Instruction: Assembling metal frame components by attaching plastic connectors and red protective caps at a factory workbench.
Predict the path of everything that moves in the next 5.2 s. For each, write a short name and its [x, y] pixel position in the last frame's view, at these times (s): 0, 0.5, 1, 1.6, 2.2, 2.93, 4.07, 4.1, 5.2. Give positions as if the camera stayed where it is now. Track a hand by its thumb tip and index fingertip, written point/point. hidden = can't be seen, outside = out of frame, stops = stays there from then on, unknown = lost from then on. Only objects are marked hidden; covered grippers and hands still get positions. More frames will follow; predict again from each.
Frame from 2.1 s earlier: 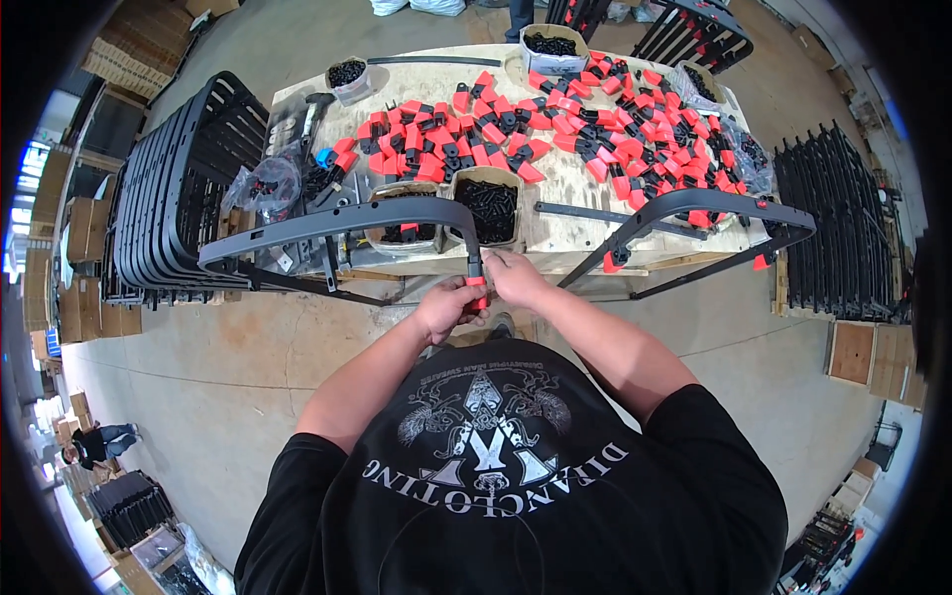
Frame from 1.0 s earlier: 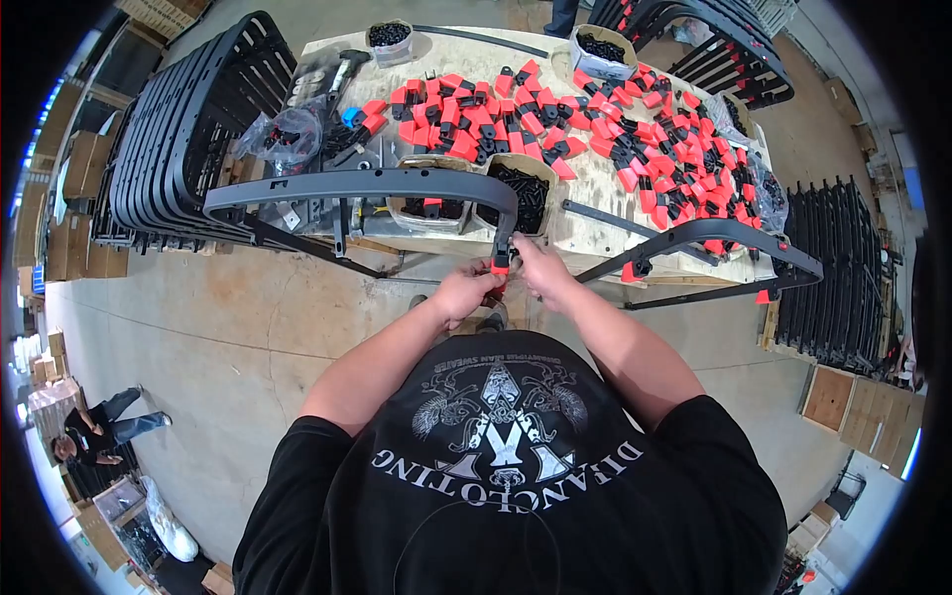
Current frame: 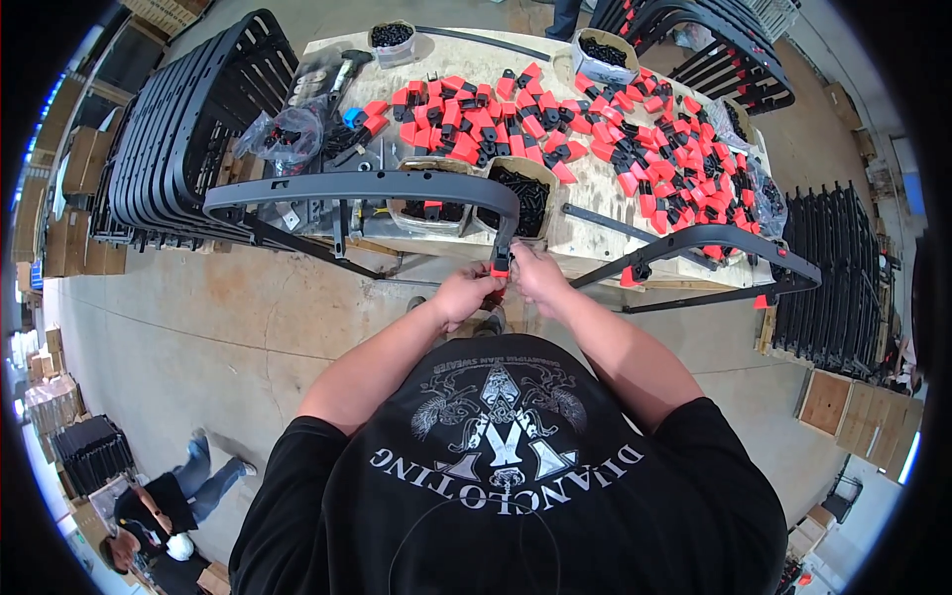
red and black plastic connector: [500, 275] [497, 276] [497, 276] [493, 277] [491, 276] hidden [487, 262] stops
left hand: [502, 281]/[505, 275] [501, 281]/[505, 277] [498, 280]/[502, 276] [497, 279]/[502, 277] [496, 280]/[499, 278] [474, 273]/[472, 268] [481, 246]/[483, 259] stops
right hand: [515, 244]/[509, 264] [517, 240]/[513, 261] [515, 240]/[508, 256] [512, 248]/[504, 266] [512, 248]/[506, 264] [541, 246]/[505, 274] [506, 260]/[517, 257] stops

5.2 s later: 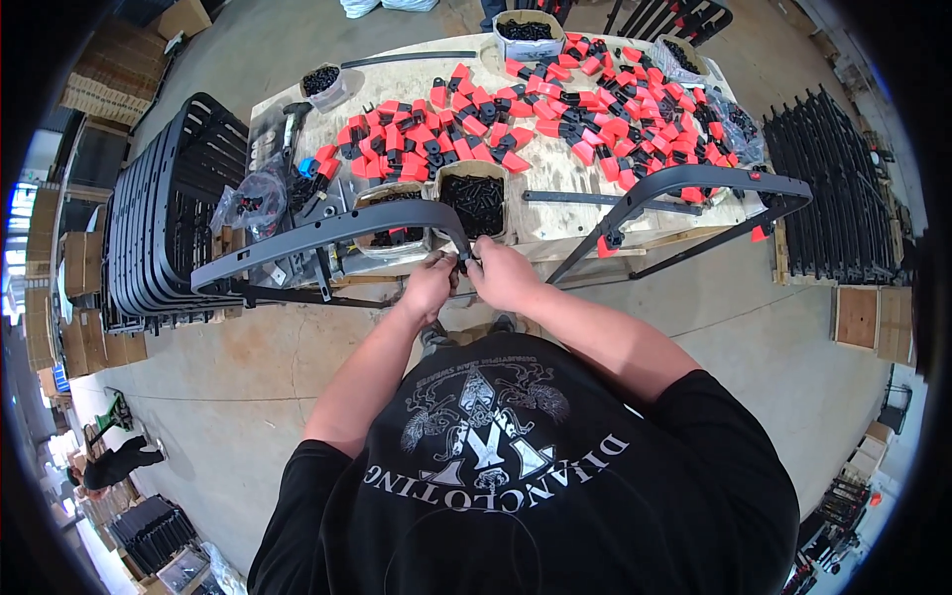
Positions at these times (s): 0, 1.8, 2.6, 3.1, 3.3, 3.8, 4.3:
red and black plastic connector: [461, 268] [451, 273] [475, 301] [461, 281] [448, 283] [464, 280] [437, 304]
left hand: [451, 254]/[457, 266] [412, 224]/[408, 218] [463, 313]/[473, 282] [443, 319]/[426, 290] [437, 319]/[424, 293] [429, 312]/[425, 297] [421, 318]/[414, 297]
right hand: [472, 264]/[484, 258] [517, 315]/[512, 311] [481, 283]/[472, 300] [449, 251]/[416, 280] [440, 249]/[406, 274] [454, 253]/[435, 277] [427, 301]/[424, 306]

